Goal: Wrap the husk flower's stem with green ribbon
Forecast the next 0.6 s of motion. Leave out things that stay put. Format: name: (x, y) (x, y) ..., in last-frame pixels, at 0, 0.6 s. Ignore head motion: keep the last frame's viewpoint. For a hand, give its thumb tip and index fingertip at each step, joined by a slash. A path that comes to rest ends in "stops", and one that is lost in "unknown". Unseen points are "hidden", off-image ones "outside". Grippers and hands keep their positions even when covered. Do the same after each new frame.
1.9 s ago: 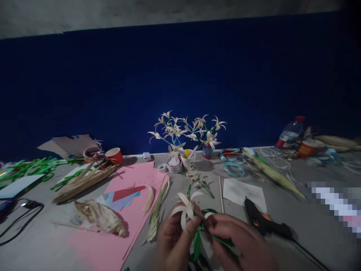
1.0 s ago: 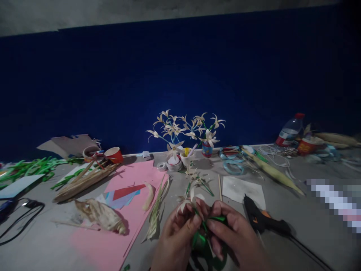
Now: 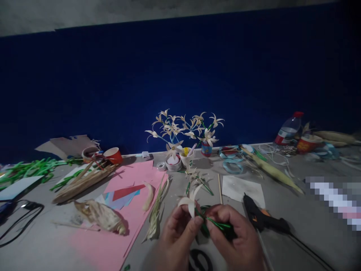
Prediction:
green satin ribbon: (217, 225) (208, 237)
right hand: (210, 219)/(213, 231) (216, 245)/(208, 242)

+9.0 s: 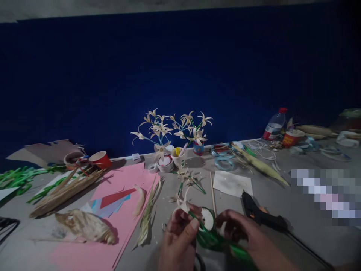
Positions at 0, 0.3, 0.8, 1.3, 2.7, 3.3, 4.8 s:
cream corn-husk flower with stem: (184, 206) (185, 204) (186, 204) (184, 205) (189, 223) (190, 219) (190, 224)
green satin ribbon: (217, 242) (205, 246) (205, 243) (202, 238) (227, 222) (227, 227) (231, 225)
left hand: (196, 219)/(189, 217) (198, 216)/(189, 217) (199, 213)/(191, 218) (197, 215)/(190, 219) (205, 224)/(202, 222) (204, 225)/(199, 218) (206, 229)/(206, 222)

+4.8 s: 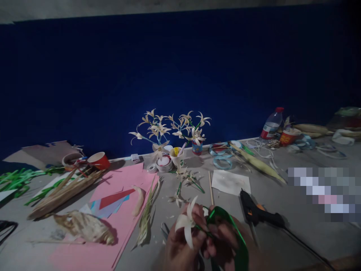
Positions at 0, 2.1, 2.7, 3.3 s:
cream corn-husk flower with stem: (188, 222) (186, 221) (184, 219) (184, 215)
green satin ribbon: (228, 222) (229, 220) (221, 223) (223, 225)
right hand: (204, 219)/(199, 218) (209, 222)/(211, 228) (216, 223)/(216, 229) (218, 225)/(219, 230)

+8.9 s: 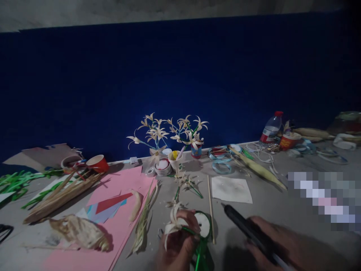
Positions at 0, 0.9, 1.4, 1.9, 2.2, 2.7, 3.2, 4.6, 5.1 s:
cream corn-husk flower with stem: (176, 226) hidden hidden (184, 232) (182, 236) (178, 241) (179, 244) (176, 250) (177, 234)
green satin ribbon: (201, 248) (207, 246) (206, 249) (205, 251) (210, 247) (213, 250) (217, 253) (219, 244) (219, 240)
black hot glue gun: (251, 232) (253, 215) stops
right hand: (254, 235)/(245, 227) (216, 241)/(215, 245) unknown

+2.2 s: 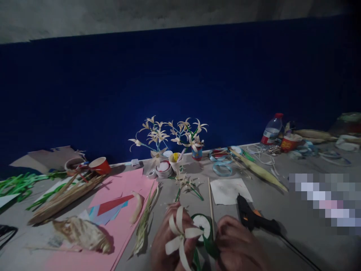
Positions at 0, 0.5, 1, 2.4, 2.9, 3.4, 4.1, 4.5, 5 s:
cream corn-husk flower with stem: (182, 237) (178, 242) (179, 245) (176, 251) (177, 235) (175, 225) (179, 228) (178, 226) (163, 223)
green satin ribbon: (210, 248) (213, 251) (216, 254) (219, 246) (219, 242) (210, 243) (205, 251) (204, 248) (189, 242)
left hand: (195, 231)/(197, 238) (191, 235)/(194, 242) (204, 249)/(203, 253) (199, 263)/(200, 263) (195, 236)/(193, 238) (195, 233)/(192, 226) (198, 233)/(195, 227) (194, 232)/(192, 226) (179, 224)/(177, 226)

